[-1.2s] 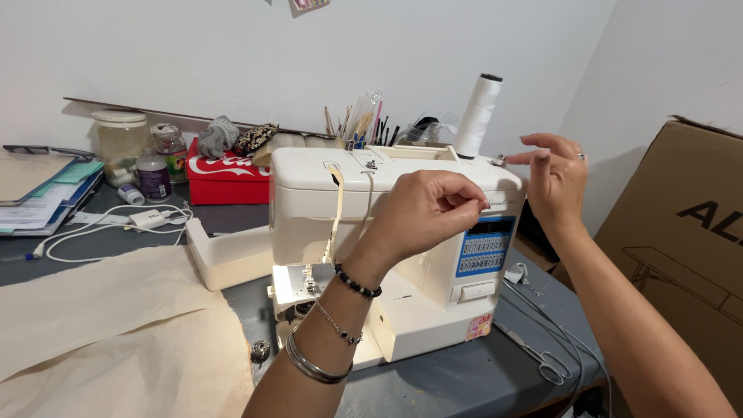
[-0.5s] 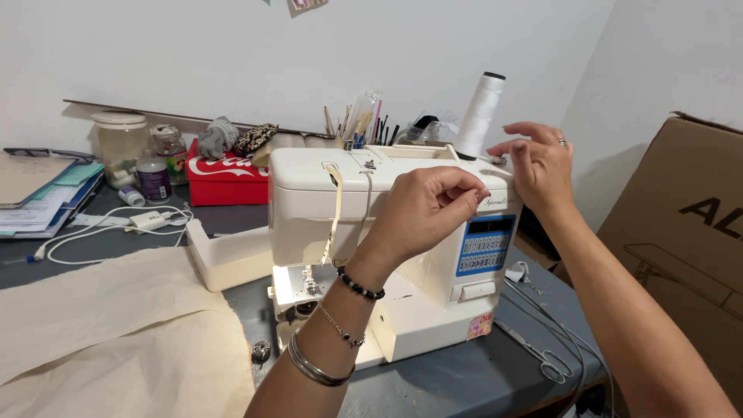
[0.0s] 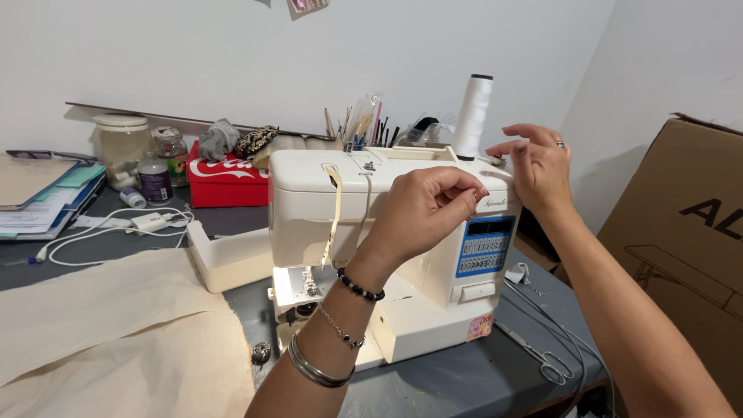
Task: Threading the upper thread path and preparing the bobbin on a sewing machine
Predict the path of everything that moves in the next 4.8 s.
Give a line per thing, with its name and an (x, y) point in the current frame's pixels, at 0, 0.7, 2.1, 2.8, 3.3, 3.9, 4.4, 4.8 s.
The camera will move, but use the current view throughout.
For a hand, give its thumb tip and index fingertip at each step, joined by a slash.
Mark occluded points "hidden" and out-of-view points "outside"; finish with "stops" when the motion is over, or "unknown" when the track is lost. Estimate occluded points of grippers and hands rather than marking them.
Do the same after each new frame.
white sewing thread: (483, 192) (483, 194) (483, 204) stops
left hand: (475, 194)/(484, 192) (472, 196)/(481, 194) (479, 208)/(482, 206) (479, 212)/(483, 210) (480, 212)/(486, 210) (480, 211)/(485, 209) (478, 209)/(485, 206) (476, 206)/(486, 203)
right hand: (518, 140)/(492, 152) (535, 149)/(503, 155) (527, 151)/(503, 157) (519, 142)/(492, 152) (517, 145)/(493, 153) (537, 149)/(504, 156) stops

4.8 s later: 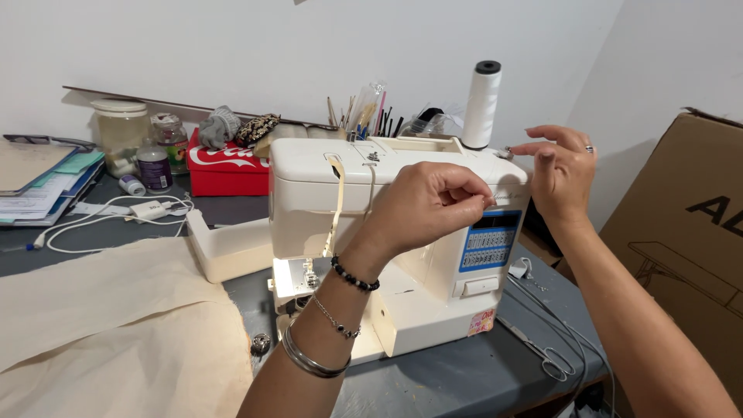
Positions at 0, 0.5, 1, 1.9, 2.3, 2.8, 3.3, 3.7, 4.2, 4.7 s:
white sewing thread: (491, 200) (494, 192) (494, 183) (493, 186) (494, 187) (494, 188) (493, 193) (494, 194) (492, 206) (495, 204)
left hand: (482, 203)/(493, 199) (483, 197)/(495, 193) (484, 188)/(494, 184) (484, 190)/(492, 187) (483, 192)/(492, 189) (484, 194)/(492, 191) (486, 197)/(491, 195) (488, 198)/(493, 195) (494, 206)/(494, 207) (496, 208)/(497, 207)
right hand: (543, 147)/(511, 149) (546, 153)/(512, 153) (542, 147)/(512, 151) (539, 150)/(510, 152) (546, 146)/(512, 150) (533, 143)/(505, 148) (531, 136)/(503, 143) (533, 137)/(502, 143) (543, 133)/(507, 142) (554, 138)/(517, 147)

